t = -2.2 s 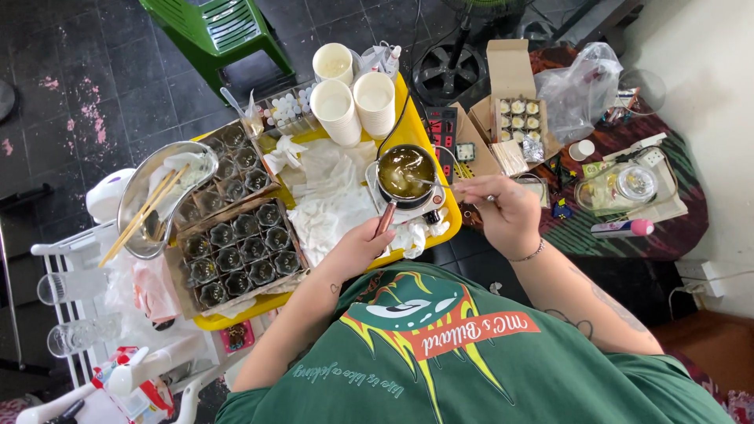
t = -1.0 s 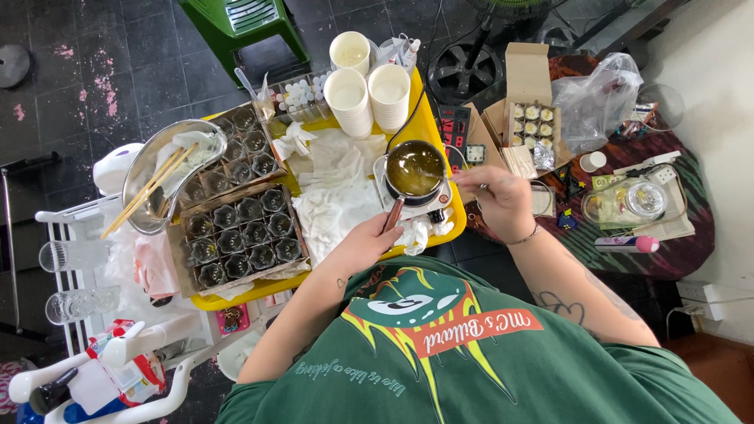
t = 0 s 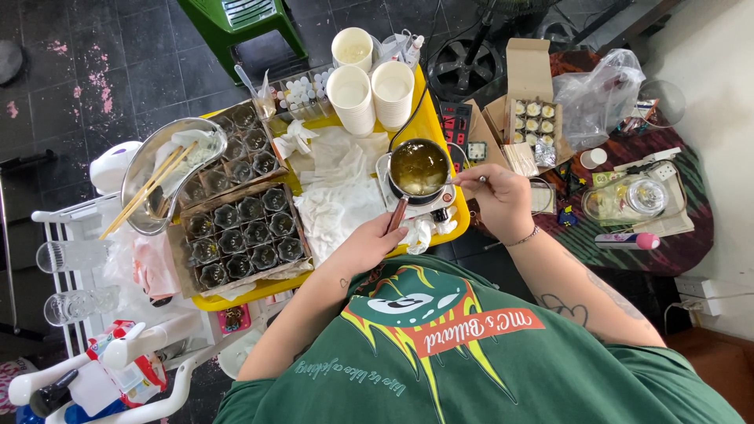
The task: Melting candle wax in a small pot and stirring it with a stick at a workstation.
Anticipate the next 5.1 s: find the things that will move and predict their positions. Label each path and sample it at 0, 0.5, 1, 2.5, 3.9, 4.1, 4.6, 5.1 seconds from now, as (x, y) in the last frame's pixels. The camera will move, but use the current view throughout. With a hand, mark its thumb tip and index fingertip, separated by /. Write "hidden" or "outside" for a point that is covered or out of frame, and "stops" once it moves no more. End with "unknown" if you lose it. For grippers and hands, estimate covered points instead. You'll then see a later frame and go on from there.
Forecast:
thin metal stirring stick: (452, 181) (469, 165) (441, 193) (449, 190) (455, 178) (443, 193) (452, 184) (450, 187)
right hand: (467, 181)/(463, 178) (496, 151)/(496, 150) (450, 202)/(448, 199) (460, 188)/(459, 185) (473, 180)/(474, 180) (455, 200)/(453, 198) (465, 181)/(465, 179) (462, 184)/(461, 183)

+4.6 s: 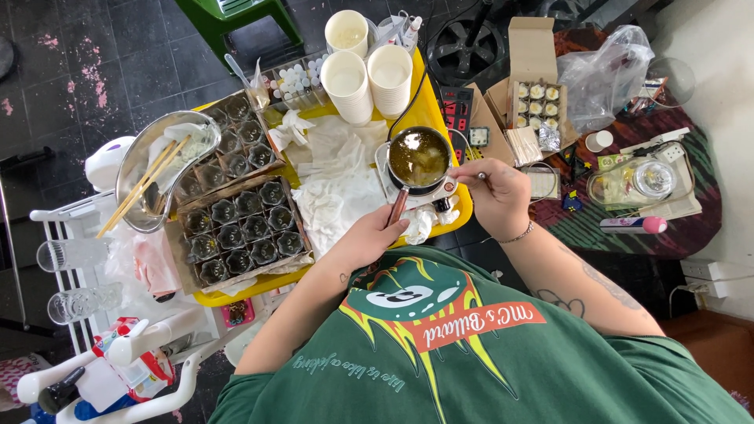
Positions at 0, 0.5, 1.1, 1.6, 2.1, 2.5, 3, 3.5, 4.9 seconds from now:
thin metal stirring stick: (450, 177) (448, 180) (452, 179) (461, 151) (461, 161) (464, 147) (446, 177) (426, 164) (461, 160)
right hand: (464, 173)/(463, 171) (461, 177)/(459, 176) (469, 176)/(470, 174) (480, 148)/(479, 149) (478, 151)/(477, 151) (494, 137)/(493, 136) (458, 177)/(457, 174) (432, 164)/(430, 161) (480, 149)/(480, 147)

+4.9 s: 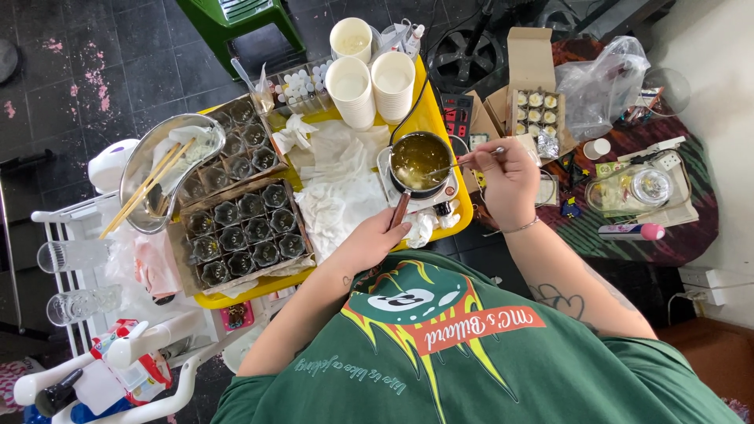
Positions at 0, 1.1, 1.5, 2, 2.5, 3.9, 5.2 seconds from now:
thin metal stirring stick: (462, 164) (485, 145) (468, 158) (471, 145) (452, 108) (462, 138) (454, 145)
right hand: (480, 153)/(480, 151) (531, 132)/(533, 133) (487, 156)/(487, 153) (495, 138)/(496, 138) (469, 84)/(471, 84) (478, 103)/(494, 108) (468, 140)/(474, 140)

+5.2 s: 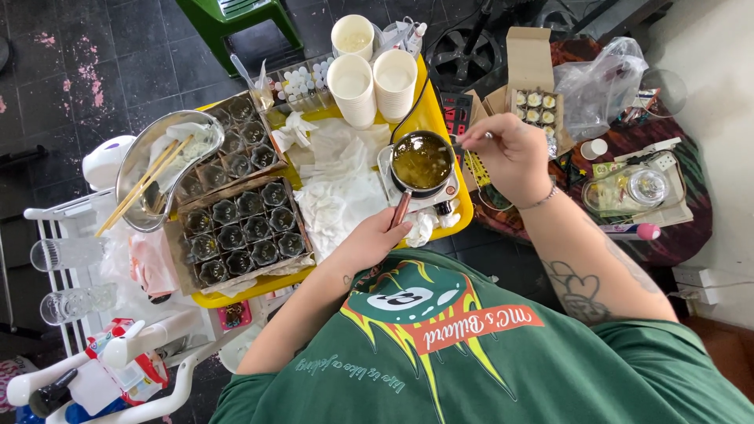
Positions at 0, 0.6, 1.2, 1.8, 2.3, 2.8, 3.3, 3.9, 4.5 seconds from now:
thin metal stirring stick: (456, 144) (451, 158) (447, 181) (438, 166) (456, 168) (434, 160) (443, 168) (433, 163) (445, 170)
right hand: (470, 139)/(477, 139) (465, 163)/(472, 162) (460, 184)/(458, 179) (445, 165)/(439, 160) (463, 168)/(461, 167) (440, 162)/(439, 160) (449, 170)/(451, 168) (440, 162)/(442, 157) (451, 167)/(454, 168)

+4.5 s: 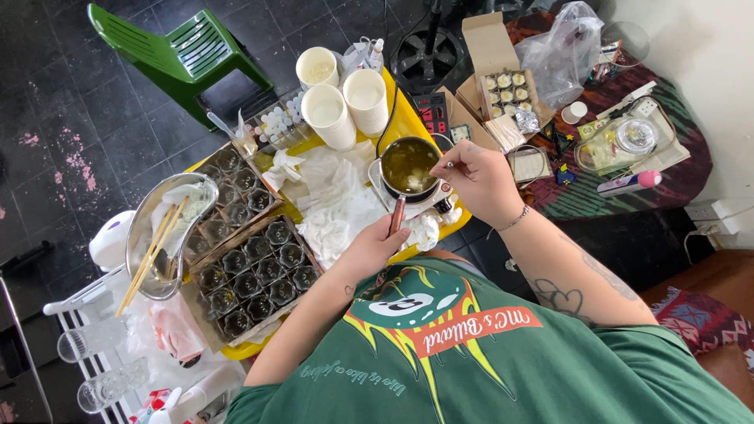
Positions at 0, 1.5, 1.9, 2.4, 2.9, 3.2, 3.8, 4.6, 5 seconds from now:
thin metal stirring stick: (434, 174) (435, 168) (448, 165) (432, 172) (424, 173) (429, 165) (430, 175) (427, 160) (433, 151)
left hand: (409, 232)/(410, 227) (412, 229)/(410, 221) (404, 228)/(403, 219) (403, 227)/(402, 224) (402, 223)/(401, 220) (400, 224)/(398, 222) (403, 219)/(400, 222) stops
right hand: (439, 170)/(442, 170) (445, 172)/(441, 171) (450, 169)/(448, 163) (445, 180)/(447, 175) (440, 182)/(437, 184) (442, 178)/(443, 174) (445, 180)/(446, 177) (437, 161)/(438, 156) (441, 150)/(440, 145)

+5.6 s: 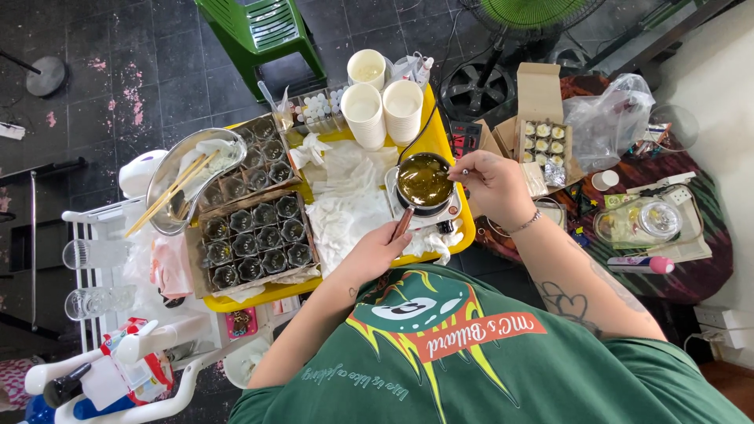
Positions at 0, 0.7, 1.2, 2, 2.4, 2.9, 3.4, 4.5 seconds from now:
thin metal stirring stick: (448, 175) (448, 181) (441, 185) (445, 198) (438, 195) (450, 196) (436, 189) (460, 192)
right hand: (458, 178)/(457, 172) (455, 183)/(457, 177) (450, 192)/(449, 189) (458, 205)/(453, 198) (449, 204)/(447, 200) (465, 205)/(461, 195) (449, 198)/(443, 195) (468, 188)/(473, 187)

